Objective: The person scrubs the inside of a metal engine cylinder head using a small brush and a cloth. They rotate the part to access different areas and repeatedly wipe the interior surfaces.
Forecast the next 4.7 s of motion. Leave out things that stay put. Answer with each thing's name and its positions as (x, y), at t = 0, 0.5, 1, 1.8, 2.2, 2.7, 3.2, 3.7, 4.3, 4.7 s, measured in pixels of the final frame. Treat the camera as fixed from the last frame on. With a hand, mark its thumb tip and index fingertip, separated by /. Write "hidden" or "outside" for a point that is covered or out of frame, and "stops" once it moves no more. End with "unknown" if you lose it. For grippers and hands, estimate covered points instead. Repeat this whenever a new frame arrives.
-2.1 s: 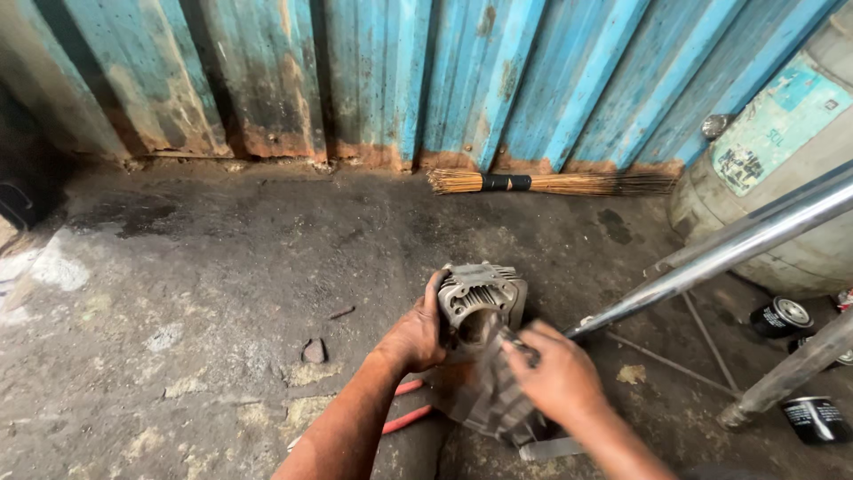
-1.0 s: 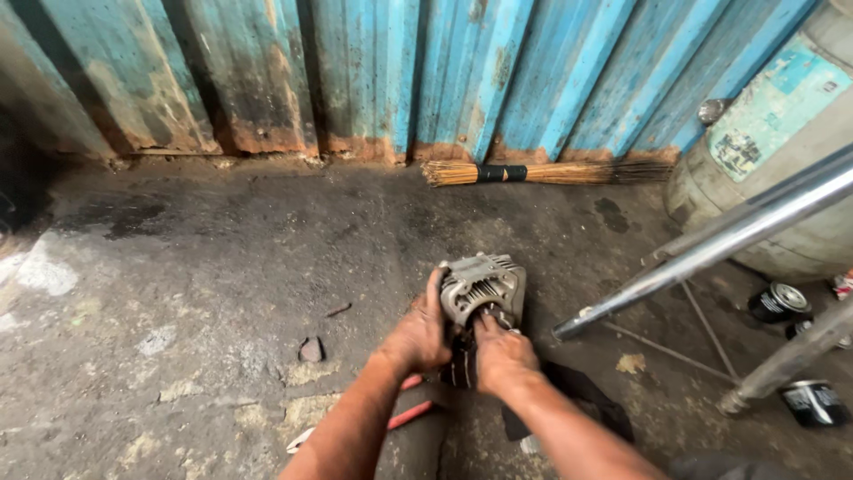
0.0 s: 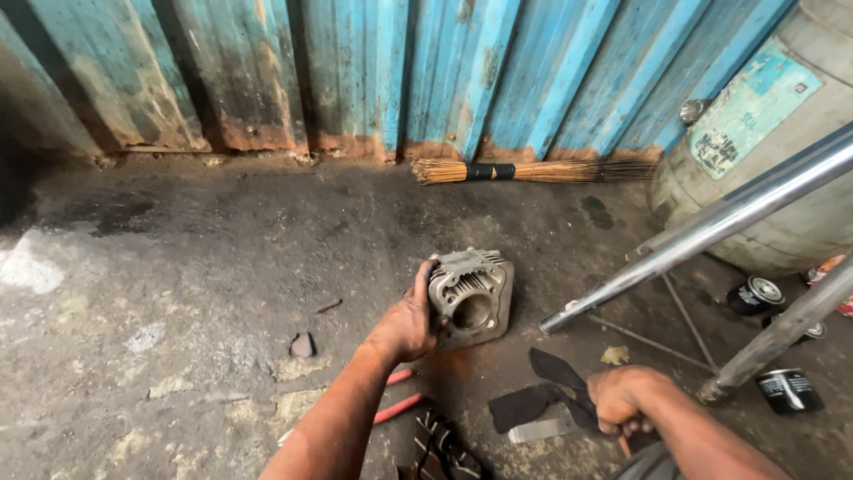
finned metal engine cylinder: (471, 297) (483, 289) (473, 272) (473, 277) (473, 277) (469, 273) (472, 272) (474, 273) (477, 276) (489, 268)
narrow brown scrubbing stick: (624, 443) (524, 295) (466, 313) (483, 304) (467, 320) (469, 314) (472, 308) (475, 302) (473, 306) (509, 357)
left hand: (440, 321)/(425, 255) (450, 330)/(414, 262) (457, 328)/(415, 294) (461, 331)/(422, 301) (461, 328)/(418, 295) (460, 328)/(417, 296) (462, 328)/(418, 296) (461, 330)/(421, 299) (464, 332)/(425, 302) (421, 321)/(407, 285)
right hand: (616, 431)/(604, 422) (539, 310)/(534, 290) (475, 317)/(472, 305) (494, 316)/(490, 298) (474, 327)/(469, 308) (486, 349)/(477, 305) (475, 353)/(472, 325) (488, 310)/(486, 305) (496, 327)/(480, 313) (524, 357)/(510, 343)

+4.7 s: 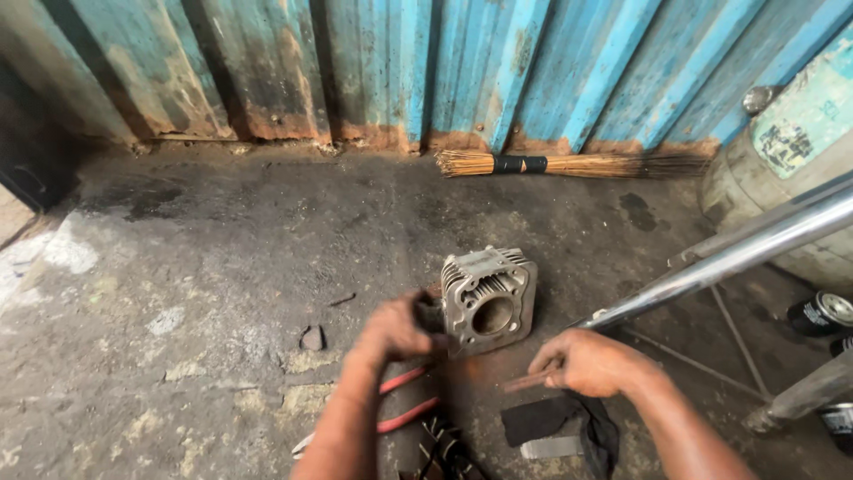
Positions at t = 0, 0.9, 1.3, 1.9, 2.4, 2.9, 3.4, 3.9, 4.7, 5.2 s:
small sandpaper scrap: (312, 337) (515, 313) (533, 307) (526, 313) (532, 307) (516, 318) hidden hidden hidden hidden
left hand: (437, 335)/(425, 296) (503, 310)/(498, 295) (520, 314)/(519, 303) (519, 310)/(520, 300) (519, 304)/(510, 300) (482, 325)/(444, 281) (477, 337)/(450, 282) (479, 338)/(444, 281) stops
right hand: (546, 382)/(533, 365) (512, 314)/(504, 301) (529, 308)/(523, 305) (526, 313)/(518, 309) (533, 309)/(519, 296) (505, 352)/(498, 328) (507, 374)/(494, 326) (517, 392)/(505, 333) (508, 413)/(499, 339) (506, 393)/(502, 352)

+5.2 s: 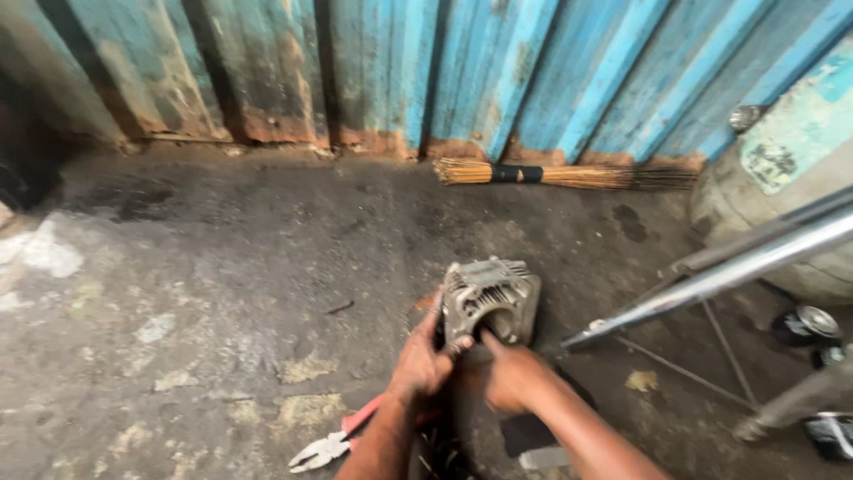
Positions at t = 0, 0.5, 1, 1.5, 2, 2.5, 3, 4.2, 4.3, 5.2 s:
small sandpaper scrap: hidden hidden (477, 329) (482, 330) (495, 325) hidden hidden hidden hidden hidden
right hand: (499, 396)/(496, 354) (484, 378)/(487, 335) (497, 403)/(488, 335) (475, 394)/(486, 331) (509, 396)/(504, 324) (478, 399)/(489, 337) (484, 406)/(484, 336) (497, 395)/(515, 315) (484, 395)/(505, 326) (477, 378)/(499, 327)

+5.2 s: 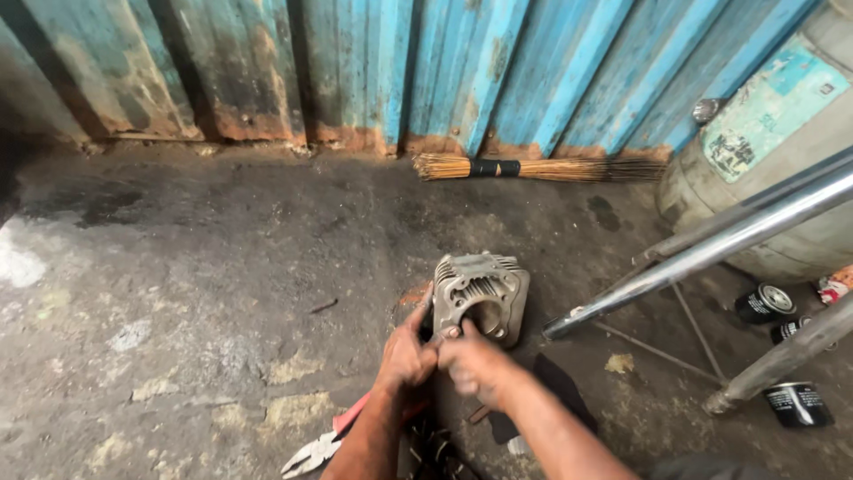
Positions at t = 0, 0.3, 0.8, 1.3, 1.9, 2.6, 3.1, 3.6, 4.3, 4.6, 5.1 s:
right hand: (460, 373)/(479, 323) (474, 375)/(479, 317) (476, 381)/(475, 319) (471, 369)/(470, 322) (494, 392)/(486, 333) (482, 389)/(482, 332) (481, 411)/(488, 333) (472, 397)/(474, 322) (482, 415)/(484, 335) (473, 375)/(475, 329) (482, 393)/(482, 332)

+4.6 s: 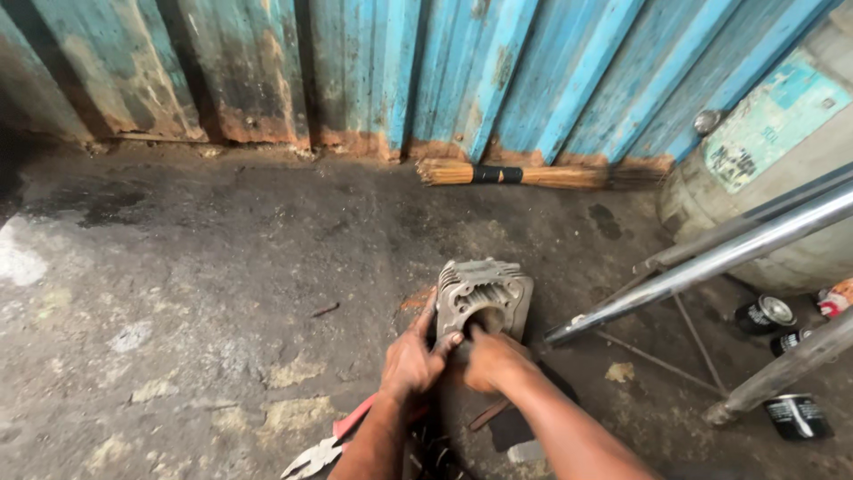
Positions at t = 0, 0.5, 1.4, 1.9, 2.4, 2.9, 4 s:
small sandpaper scrap: hidden hidden hidden hidden (478, 321) (474, 332) (523, 306)
left hand: (462, 337)/(432, 285) (462, 333)/(432, 282) (456, 333)/(426, 284) (459, 337)/(429, 285) (460, 335)/(430, 285) (457, 332)/(428, 283) (442, 298)/(433, 270)
right hand: (476, 374)/(478, 328) (485, 392)/(485, 331) (476, 382)/(477, 329) (443, 382)/(464, 326) (456, 388)/(475, 341) (498, 402)/(492, 325) (523, 326)/(518, 314)

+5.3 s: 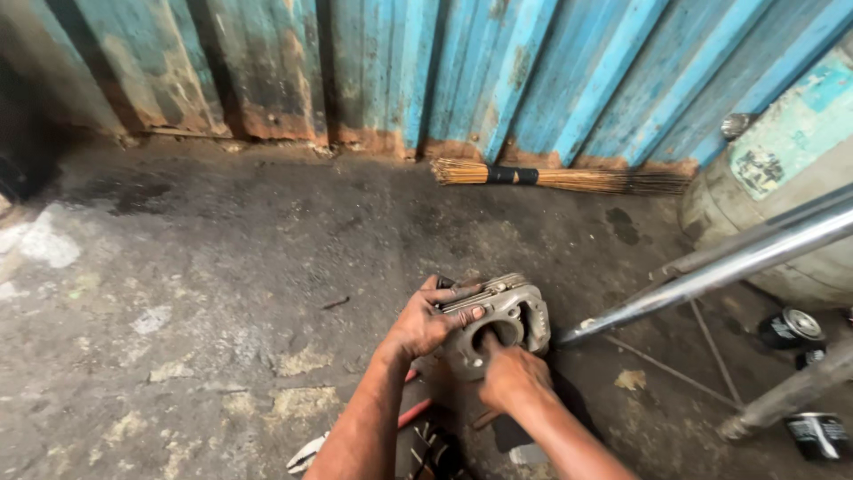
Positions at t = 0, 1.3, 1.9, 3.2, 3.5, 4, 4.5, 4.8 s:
left hand: (482, 318)/(477, 288) (471, 319)/(469, 291) (476, 319)/(472, 292) (470, 319)/(467, 294) (467, 315)/(460, 291) (464, 318)/(460, 290) stops
right hand: (494, 386)/(489, 335) (465, 392)/(489, 333) (467, 391)/(483, 357) (458, 399)/(485, 338) (468, 398)/(484, 325) (468, 429)/(483, 345) (460, 393)/(485, 327) (461, 390)/(481, 337)

